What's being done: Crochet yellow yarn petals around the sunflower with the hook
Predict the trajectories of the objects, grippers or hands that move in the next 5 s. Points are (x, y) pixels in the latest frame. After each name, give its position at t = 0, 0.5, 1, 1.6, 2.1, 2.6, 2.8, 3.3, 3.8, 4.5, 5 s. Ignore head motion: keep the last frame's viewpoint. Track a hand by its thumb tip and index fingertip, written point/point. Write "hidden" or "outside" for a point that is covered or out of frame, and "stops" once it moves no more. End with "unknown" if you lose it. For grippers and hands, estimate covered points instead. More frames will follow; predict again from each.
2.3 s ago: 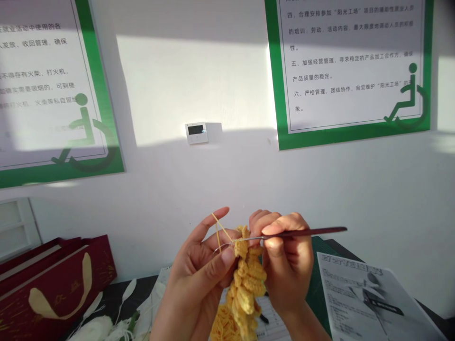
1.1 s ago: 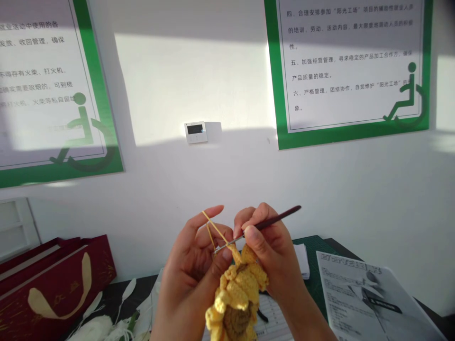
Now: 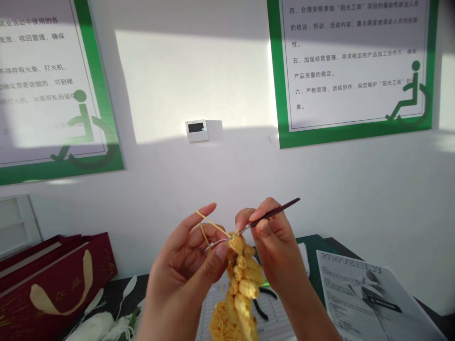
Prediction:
crochet hook with dark red handle: (262, 220) (279, 222) (284, 296) (280, 274) (274, 262) (274, 252) (263, 265) (275, 274) (260, 295) (255, 224) (291, 251)
yellow crocheted sunflower: (242, 282) (237, 281) (236, 280) (230, 266) (231, 263) (237, 266) (233, 262) (231, 256) (234, 242) (225, 290) (249, 294)
left hand: (230, 238)/(215, 207) (229, 235)/(212, 206) (231, 235)/(210, 206) (229, 235)/(204, 208) (222, 234)/(200, 208) (218, 243)/(236, 214) (223, 239)/(227, 230) (226, 234)/(202, 211) (232, 235)/(206, 208) (226, 235)/(207, 209) (245, 245)/(232, 212)
right hand: (259, 219)/(256, 223) (262, 224)/(260, 230) (247, 249)/(240, 266) (237, 247)/(242, 257) (239, 239)/(235, 249) (240, 236)/(235, 243) (237, 235)/(230, 246) (240, 240)/(233, 245) (244, 247)/(236, 260) (245, 218)/(254, 234) (263, 247)/(262, 250)

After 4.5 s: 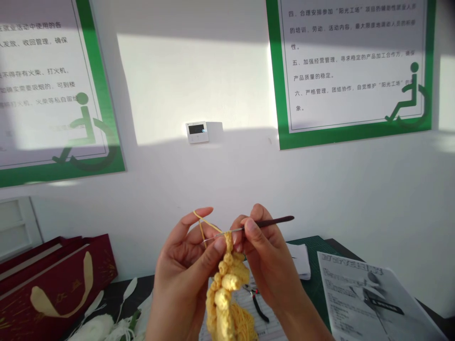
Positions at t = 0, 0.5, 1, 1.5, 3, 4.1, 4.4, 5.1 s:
crochet hook with dark red handle: (256, 225) (292, 252) (268, 232) (283, 225) (264, 230) (262, 225) (270, 221) (280, 226)
yellow crocheted sunflower: (226, 292) (250, 295) (240, 295) (245, 298) (240, 280) (242, 291) stops
left hand: (227, 236)/(208, 210) (246, 246)/(233, 214) (236, 240)/(225, 215) (235, 251)/(231, 221) (229, 241)/(212, 211) (237, 247)/(219, 207) (233, 243)/(217, 209) (237, 245)/(214, 204)
right hand: (246, 219)/(254, 235) (264, 248)/(263, 251) (246, 235)/(256, 238) (279, 223)/(274, 232) (237, 231)/(243, 233) (256, 228)/(255, 231) (265, 222)/(262, 228) (255, 230)/(256, 232)

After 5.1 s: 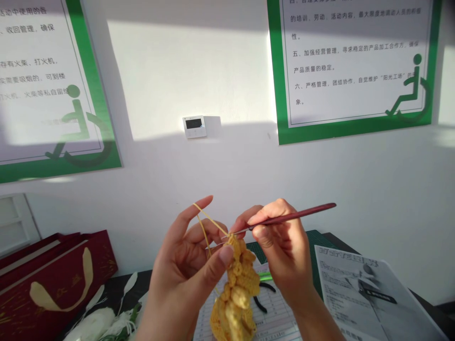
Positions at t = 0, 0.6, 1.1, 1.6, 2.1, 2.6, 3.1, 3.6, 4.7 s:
crochet hook with dark red handle: (277, 221) (275, 213) (270, 213) (265, 212) stops
yellow crocheted sunflower: (239, 287) (239, 281) (237, 283) (236, 283) (235, 284) (235, 285) (234, 286) (231, 285) (230, 286)
left hand: (234, 240)/(210, 199) (242, 242)/(212, 198) (242, 242)/(213, 202) (242, 244)/(213, 204) (244, 243)/(216, 205) (241, 240)/(213, 204) (238, 237)/(211, 203) (237, 239)/(210, 204) (230, 237)/(208, 207)
right hand: (252, 224)/(253, 227) (253, 217)/(252, 221) (249, 217)/(249, 220) stops

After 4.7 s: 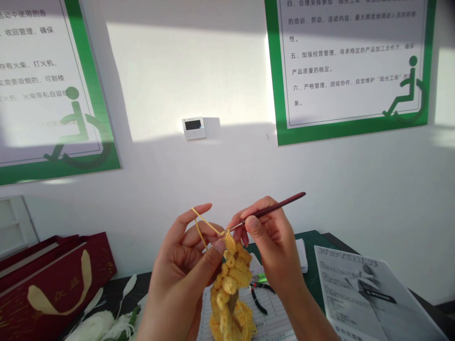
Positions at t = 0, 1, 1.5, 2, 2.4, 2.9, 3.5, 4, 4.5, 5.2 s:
crochet hook with dark red handle: (263, 212) (259, 210) (261, 211) (268, 212) (263, 212) (256, 213) (255, 219) (256, 231) (250, 230) (251, 229)
yellow crocheted sunflower: (230, 287) (237, 286) (236, 289) (237, 287) (237, 285) (229, 288) (225, 286) (210, 291) (212, 294) (214, 289)
left hand: (231, 238)/(209, 208) (230, 239)/(208, 207) (227, 237)/(209, 209) (228, 237)/(209, 207) (234, 242)/(211, 207) (229, 240)/(205, 204) (223, 237)/(201, 203) (213, 237)/(186, 204) (204, 236)/(175, 207) (211, 233)/(181, 205)
right hand: (246, 216)/(247, 221) (250, 209)/(249, 217) (255, 212)/(253, 220) (255, 215)/(255, 223) (248, 215)/(248, 223) (240, 214)/(244, 224) (235, 219)/(238, 227) (218, 268)/(220, 251) (219, 275)/(220, 248) (218, 268)/(224, 248)

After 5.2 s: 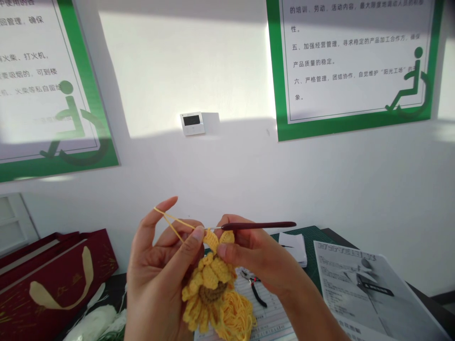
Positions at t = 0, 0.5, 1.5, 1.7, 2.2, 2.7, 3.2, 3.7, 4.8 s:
crochet hook with dark red handle: (249, 225) (251, 229) (253, 234) (254, 237) (251, 225) (253, 216) (285, 235) (254, 217) (259, 215)
yellow crocheted sunflower: (210, 286) (210, 287) (212, 287) (214, 288) (218, 280) (220, 280) (227, 281) (227, 282) (224, 284)
left hand: (207, 229)/(177, 200) (211, 231)/(178, 199) (213, 230)/(184, 199) (214, 232)/(186, 201) (222, 233)/(186, 194) (222, 234)/(184, 196) (229, 234)/(188, 196) (228, 232)/(184, 194) (227, 228)/(181, 192)
right hand: (214, 265)/(221, 245) (213, 257)/(221, 243) (209, 249)/(221, 243) (210, 244)/(222, 242) (221, 227)/(233, 229) (245, 208)/(237, 226) (251, 219)/(256, 241) (254, 197)/(250, 225) (255, 199)/(250, 223)

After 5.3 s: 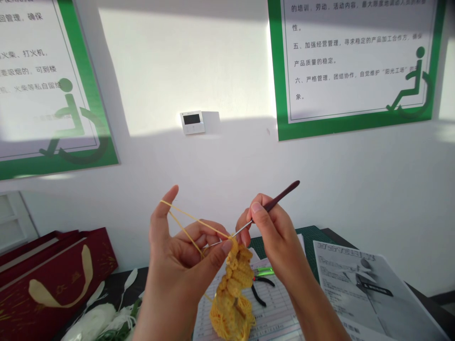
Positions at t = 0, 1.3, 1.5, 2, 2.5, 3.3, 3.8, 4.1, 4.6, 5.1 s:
crochet hook with dark red handle: (259, 214) (242, 218) (248, 215) (240, 219) (240, 219) (249, 215) (248, 212) (250, 212) (261, 207) (293, 221)
yellow crocheted sunflower: (234, 282) (230, 302) (226, 304) (229, 284) (238, 285) (255, 279) (238, 271) (242, 270) (237, 279) (235, 281)
left hand: (233, 234)/(177, 188) (231, 251)/(175, 190) (232, 259)/(186, 189) (227, 235)/(169, 190) (126, 219)/(131, 261) unknown
right hand: (252, 199)/(251, 224) (245, 207)/(238, 223) (252, 205)/(244, 222) (231, 218)/(234, 228) (237, 210)/(237, 221) (245, 206)/(246, 219) (244, 208)/(241, 218) (248, 208)/(243, 217) (261, 205)/(255, 213) (263, 228)/(260, 229)

